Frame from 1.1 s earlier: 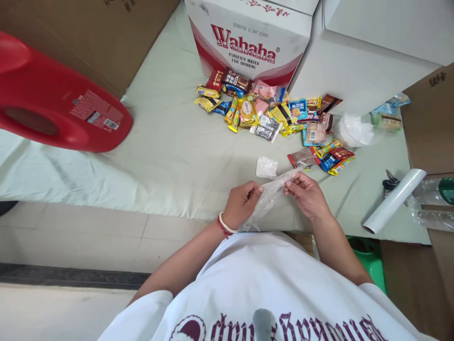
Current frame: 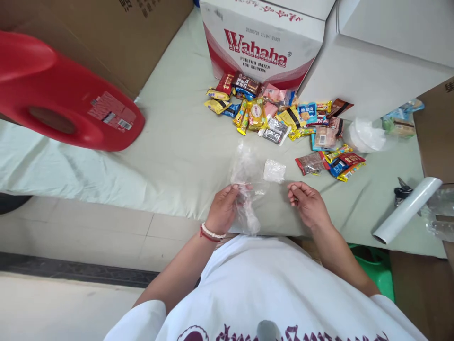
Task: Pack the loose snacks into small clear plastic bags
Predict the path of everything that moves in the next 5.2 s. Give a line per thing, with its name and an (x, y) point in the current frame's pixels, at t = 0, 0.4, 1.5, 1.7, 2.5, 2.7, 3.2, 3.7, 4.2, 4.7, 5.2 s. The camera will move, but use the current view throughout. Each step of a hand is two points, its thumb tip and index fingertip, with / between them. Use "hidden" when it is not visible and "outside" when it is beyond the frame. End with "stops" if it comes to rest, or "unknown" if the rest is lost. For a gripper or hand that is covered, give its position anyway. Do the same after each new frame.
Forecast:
clear plastic bag: (246, 188) (258, 192) (258, 195) (248, 193) stops
yellow snack packet with black stripe: (292, 117) (292, 117) (292, 117) (292, 117) (290, 118) (294, 120) (245, 190) (246, 191) hidden hidden hidden
yellow snack packet with black stripe: (216, 105) (216, 105) (216, 105) (216, 105) (216, 105) (216, 105) (216, 105) (212, 105) (239, 190) (240, 189) (247, 188)
left hand: (241, 184)/(248, 188) (258, 198)/(257, 195) (241, 194)/(241, 177) (231, 195)/(234, 177) (232, 192)/(231, 171) (235, 194)/(231, 172) (230, 189)/(233, 173) (228, 191)/(231, 174) (226, 192)/(227, 175) (224, 193)/(220, 174) (222, 193)/(219, 174)
right hand: (291, 186)/(288, 189) (263, 183)/(266, 185) (286, 181)/(285, 187) (303, 170)/(299, 172) (298, 117)/(303, 117) (301, 114)/(303, 115) (248, 187)/(248, 188) (212, 104)/(214, 104) (255, 195)/(241, 192) (240, 197)/(236, 182) (250, 198)/(242, 179)

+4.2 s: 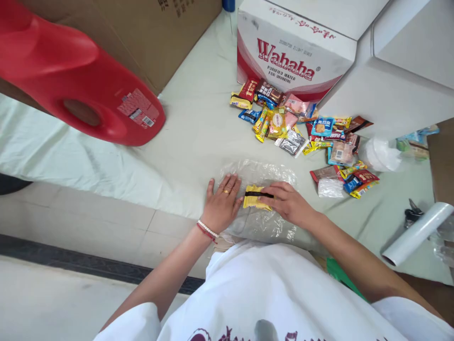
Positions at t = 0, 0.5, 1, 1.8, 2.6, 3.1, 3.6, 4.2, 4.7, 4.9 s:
clear plastic bag: (260, 201) (260, 201) (260, 201) (259, 199) (254, 193) (260, 192) (247, 203) (269, 204) (259, 202) (267, 201)
yellow snack packet with black stripe: (257, 198) (256, 197) (265, 197) (257, 206) (257, 206) (257, 206) (251, 201) (260, 206) (260, 203) (268, 202)
left hand: (241, 197)/(243, 180) (239, 199)/(237, 179) (238, 198)/(236, 179) (223, 228)/(230, 226) (224, 198)/(217, 211) (231, 191)/(218, 171) (219, 199)/(219, 199) (254, 205)/(261, 206) (260, 204)/(249, 201) (264, 206)/(263, 202)
right hand: (273, 204)/(259, 200) (255, 204)/(252, 188) (266, 206)/(259, 187) (289, 231)/(285, 232) (283, 197)/(286, 203) (256, 173)/(254, 168) (260, 216)/(244, 210) (278, 188)/(282, 180) (272, 206)/(271, 205) (278, 203)/(271, 204)

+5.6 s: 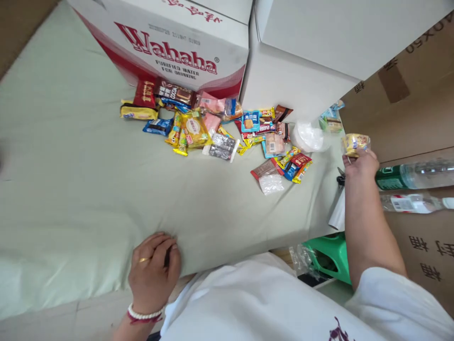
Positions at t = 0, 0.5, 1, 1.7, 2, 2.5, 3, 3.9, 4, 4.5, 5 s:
clear plastic bag: (355, 145) (337, 120) stops
clear plastic bag: (271, 184) (271, 184) (271, 184) (231, 206) (228, 215) (235, 208) (229, 222) (222, 223) (220, 226) (222, 218) (220, 221)
yellow snack packet with black stripe: (355, 145) (337, 120) stops
left hand: (172, 247)/(176, 242) (179, 245)/(183, 241) (177, 244)/(181, 239) (227, 219)/(227, 217) (222, 232)/(218, 234) (180, 226)/(189, 228) (214, 225)/(212, 227) (187, 232)/(187, 224) (175, 234)/(175, 227) (194, 255)/(182, 238) (179, 230)/(182, 236)
right hand: (357, 149)/(359, 141) (341, 109)/(335, 109) (354, 113)/(346, 112) (231, 212)/(234, 206) (228, 234)/(230, 218) (245, 208)/(252, 208) (240, 218)/(244, 204) (245, 211)/(248, 206) (251, 207)/(253, 202) (252, 203)/(257, 198) (259, 192)/(259, 192)

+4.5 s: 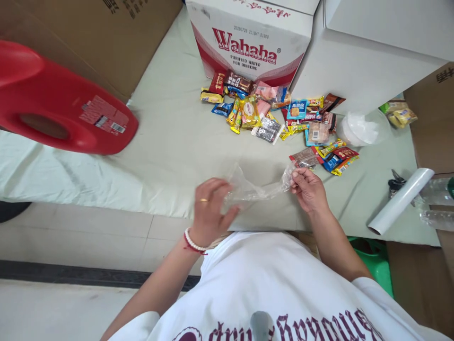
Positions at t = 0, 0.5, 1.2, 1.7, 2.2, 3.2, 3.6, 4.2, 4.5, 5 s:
clear plastic bag: (260, 188) (260, 190) (254, 182) (257, 189) (249, 178) (259, 180) (248, 183) stops
brown snack packet with red ends: (304, 158) (304, 158) (304, 158) (304, 158) (304, 158) (304, 158) (304, 158) (302, 160) (305, 166) (242, 183)
left hand: (241, 202)/(235, 186) (231, 183)/(231, 190) (266, 183)/(265, 184) (239, 166)/(233, 174) unknown
right hand: (292, 174)/(295, 175) (299, 167)/(298, 170) (295, 164)/(291, 166) (272, 167)/(274, 172) (283, 161)/(289, 166) (260, 202)/(251, 189) (247, 210)/(242, 198) (298, 171)/(288, 154) (307, 173)/(302, 157) (245, 196)/(238, 177)

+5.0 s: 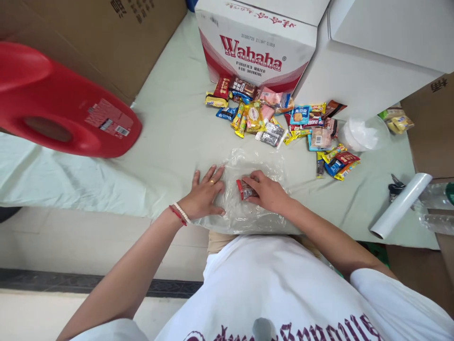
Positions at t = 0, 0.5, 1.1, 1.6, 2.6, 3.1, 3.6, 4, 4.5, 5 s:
clear plastic bag: (254, 191) (254, 191) (254, 191) (254, 191) (250, 192) (249, 186) (240, 196) (252, 198) (262, 195) (266, 200)
brown snack packet with red ends: (250, 189) (256, 194) (256, 194) (256, 194) (256, 194) (256, 194) (259, 193) (260, 193) (263, 192) (257, 194)
black and white snack packet: (272, 134) (270, 134) (249, 187) (248, 191) (250, 192) (250, 192) (245, 197) (243, 199) (257, 198) (255, 198)
left hand: (222, 212)/(219, 197) (212, 212)/(215, 194) (209, 215)/(217, 181) (220, 232)/(231, 207) (214, 202)/(217, 207) (224, 184)/(203, 166) (216, 187)/(217, 187) (235, 191)/(232, 192) (256, 202)/(257, 190) (259, 206)/(259, 207)
right hand: (249, 201)/(242, 181) (272, 136)/(281, 126) (253, 183)/(250, 173) (251, 202)/(244, 189) (277, 203)/(272, 204) (245, 169)/(242, 148) (255, 204)/(244, 205) (251, 207)/(243, 209) (271, 198)/(264, 196) (278, 199)/(282, 190)

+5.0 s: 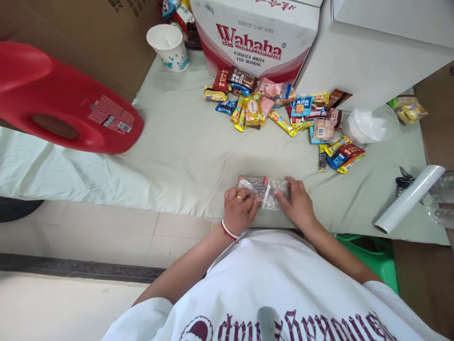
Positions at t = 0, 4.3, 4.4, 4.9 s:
clear plastic bag: (265, 192) (425, 89) stops
small white bowl: hidden (273, 183) (278, 185) (286, 180)
crumpled clear plastic bag: hidden (282, 172) (282, 172) (312, 167)
left hand: (259, 199)/(259, 200) (257, 198)/(269, 199) (261, 198)/(273, 198) (272, 197)/(282, 197)

